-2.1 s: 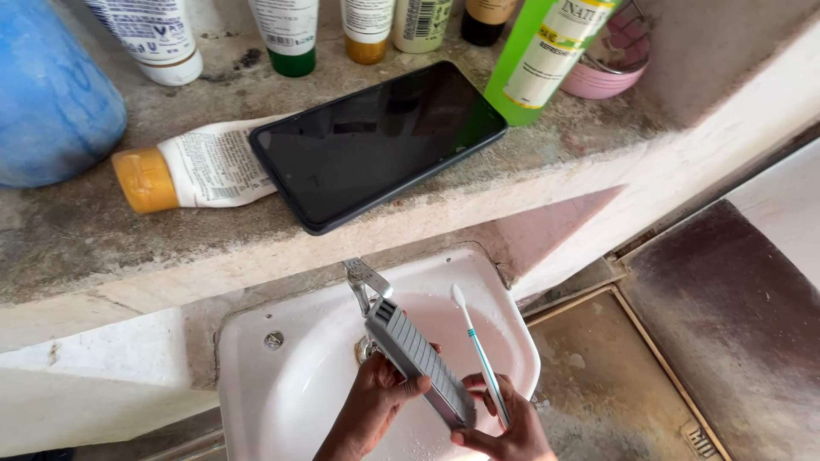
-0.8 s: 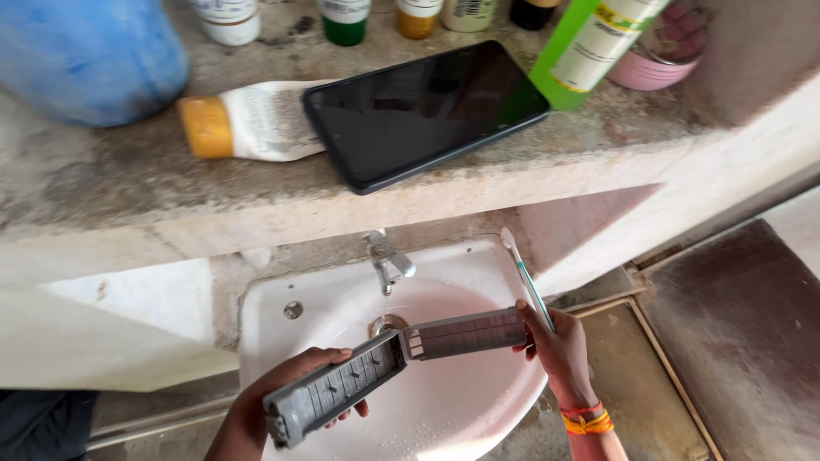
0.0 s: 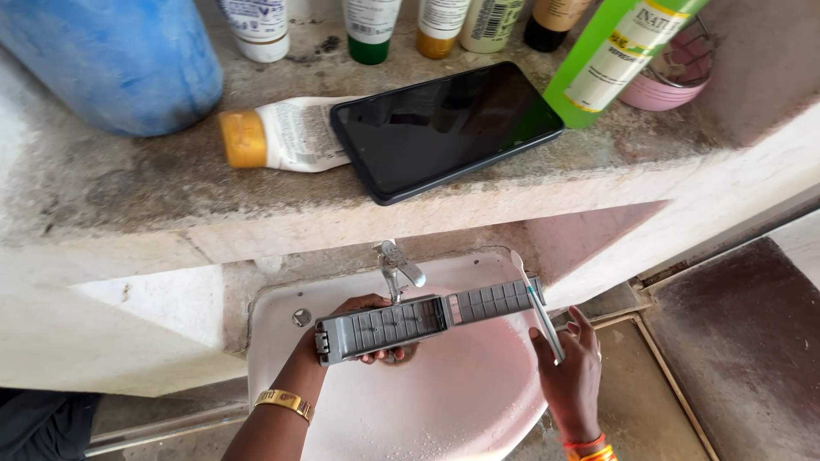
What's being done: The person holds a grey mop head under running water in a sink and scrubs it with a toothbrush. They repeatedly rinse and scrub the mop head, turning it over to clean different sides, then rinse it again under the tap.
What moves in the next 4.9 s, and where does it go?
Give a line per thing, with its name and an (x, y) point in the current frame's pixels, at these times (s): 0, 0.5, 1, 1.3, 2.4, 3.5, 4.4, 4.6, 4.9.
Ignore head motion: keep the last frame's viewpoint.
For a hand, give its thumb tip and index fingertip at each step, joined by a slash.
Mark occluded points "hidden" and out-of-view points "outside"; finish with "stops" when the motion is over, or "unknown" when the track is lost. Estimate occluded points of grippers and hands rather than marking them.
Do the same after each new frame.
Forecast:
grey hinged plastic mop head: (420, 316) (428, 315) (419, 310) (412, 313) (414, 302) (446, 316) (422, 358) stops
white and teal toothbrush: (538, 305) (463, 291) (466, 277) (452, 284) (435, 363) (444, 331) (438, 331) (448, 329) (438, 318)
left hand: (383, 296)/(405, 326) (382, 295)/(411, 327) (318, 315)/(344, 311) (324, 330)/(332, 316) (320, 319)/(334, 306) (358, 290)/(367, 296) (358, 280)/(372, 290) (362, 274)/(380, 285) (369, 267)/(386, 281)
right hand: (536, 333)/(554, 355) (465, 321)/(466, 344) (451, 303)/(458, 323) (441, 307)/(449, 329) (454, 388)/(471, 406) (472, 348)/(468, 353) (467, 334)/(474, 348) (474, 333)/(478, 340) (469, 311)/(474, 312)

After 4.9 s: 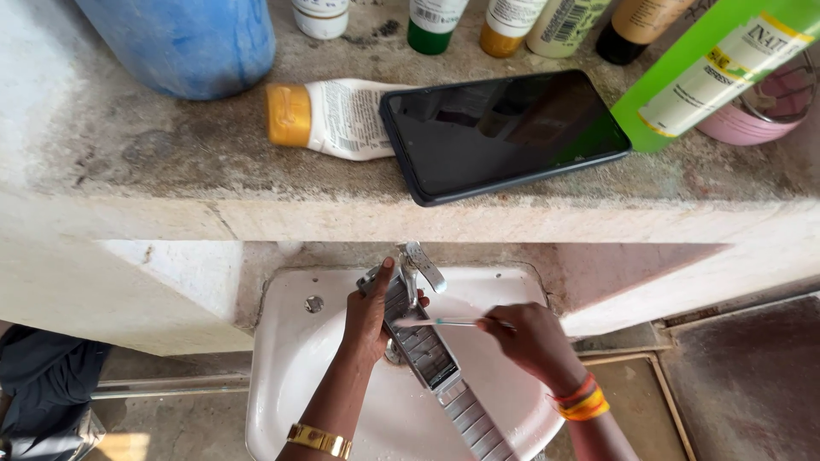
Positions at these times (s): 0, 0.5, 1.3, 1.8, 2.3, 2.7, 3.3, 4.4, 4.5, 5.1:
grey hinged plastic mop head: (433, 361) (442, 361) (453, 358) (442, 359) (437, 353) (447, 344) (457, 330) (435, 326) (438, 328) (449, 336)
white and teal toothbrush: (451, 323) (459, 317) (459, 347) (435, 337) (472, 366) (467, 349) (456, 351) (453, 353) (426, 344) (457, 338)
left hand: (389, 261)/(403, 277) (385, 266)/(395, 277) (368, 286)/(383, 298) (363, 279)/(380, 290) (359, 269)/(378, 282) (361, 270)/(380, 277) (364, 271)/(383, 279) (323, 289)/(345, 289) (327, 288)/(348, 288) (346, 293)/(367, 294)
right hand: (483, 321)/(489, 322) (491, 315)/(499, 318) (480, 365)/(497, 389) (465, 361)/(481, 391) (487, 386)/(499, 412) (488, 367)/(509, 401) (480, 364)/(499, 392) (480, 369)/(502, 399) (474, 365)/(486, 385) (484, 358)/(506, 389)

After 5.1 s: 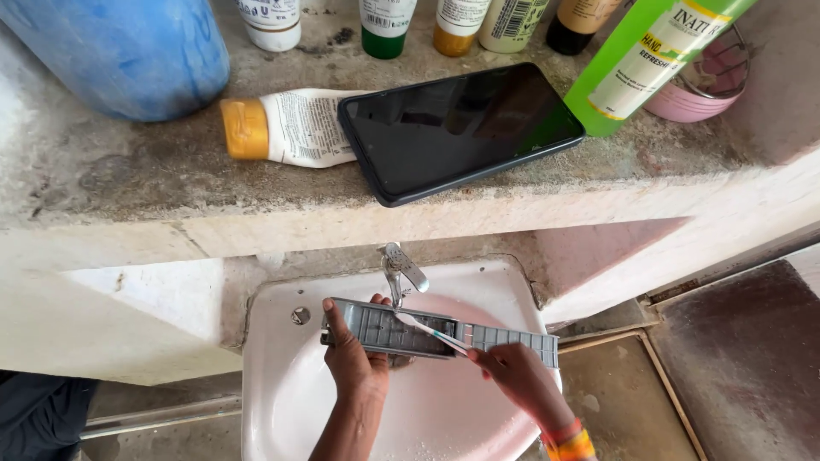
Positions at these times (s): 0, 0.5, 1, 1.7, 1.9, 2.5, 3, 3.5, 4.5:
grey hinged plastic mop head: (433, 336) (423, 343) (428, 338) (438, 320) (439, 319) (439, 316) (445, 321) (430, 322) (427, 332)
white and teal toothbrush: (442, 337) (400, 323) (445, 330) (441, 317) (449, 315) (438, 308) (423, 312) (458, 326) (458, 332)
left hand: (325, 304)/(348, 304) (322, 304)/(342, 305) (323, 303)/(347, 302) (335, 287)/(363, 289) (340, 288)/(368, 289) (349, 291)/(372, 291) (355, 296)/(377, 296) (337, 299)/(363, 292) (333, 297)/(359, 290)
right hand: (470, 353)/(495, 382) (445, 329)/(481, 348) (458, 330)/(493, 355) (469, 327)/(503, 353) (465, 323)/(496, 354) (465, 327)/(495, 354) (459, 328)/(487, 355) (469, 328)/(500, 353) (472, 335)/(509, 362)

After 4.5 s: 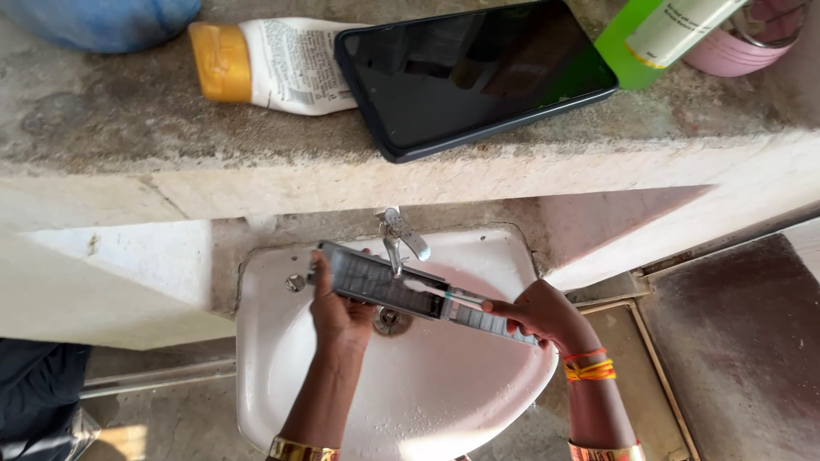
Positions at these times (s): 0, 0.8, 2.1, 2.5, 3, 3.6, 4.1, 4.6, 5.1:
grey hinged plastic mop head: (423, 296) (422, 287) (357, 317) (332, 342) (334, 341) (291, 368) (293, 357) (307, 362) (343, 356)
white and teal toothbrush: (455, 297) (466, 320) (455, 289) (448, 252) (467, 243) (443, 247) (455, 240) (398, 310) (406, 331)
left hand: (325, 255)/(353, 250) (310, 258)/(342, 248) (213, 352)/(247, 321) (173, 400)/(218, 352) (157, 406)/(188, 408) outside/(156, 420) (187, 446)/(177, 415) (217, 453)/(206, 432) (256, 439)/(247, 426)
right hand: (469, 301)/(506, 329) (486, 326)/(517, 356) (487, 303)/(488, 315) (471, 279)/(456, 297) (472, 263)/(461, 271) (424, 273)/(398, 252) (448, 283)/(431, 282) (446, 341)/(437, 352) (459, 355)/(451, 363)

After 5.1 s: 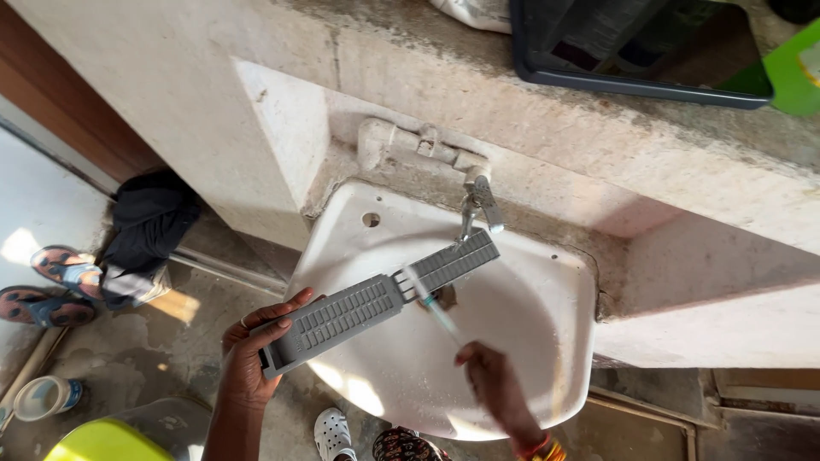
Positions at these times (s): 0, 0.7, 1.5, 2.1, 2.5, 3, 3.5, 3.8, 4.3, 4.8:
grey hinged plastic mop head: (379, 297) (382, 297) (379, 295) (369, 269) (376, 286) (385, 289) (395, 296) (395, 300) (394, 306) (300, 323)
white and teal toothbrush: (438, 314) (493, 292) (473, 306) (482, 309) (472, 288) (508, 281) (476, 303) (490, 291) (489, 301) (454, 235)
left hand: (286, 323)/(285, 308) (289, 321)/(288, 311) (288, 319)/(286, 309) (279, 301)/(273, 296) (291, 307)/(288, 300) (298, 309)/(294, 303) (309, 318)/(308, 311) (308, 323)/(309, 316) (304, 332)/(302, 326) (222, 345)/(213, 338)
right hand: (476, 358)/(465, 361) (511, 348)/(494, 351) (503, 358)/(490, 356) (501, 359)/(487, 357) (490, 336)/(478, 334) (515, 327)/(501, 337) (508, 345)/(495, 343) (514, 340)/(499, 340) (523, 341)/(511, 346) (505, 276)/(503, 281)

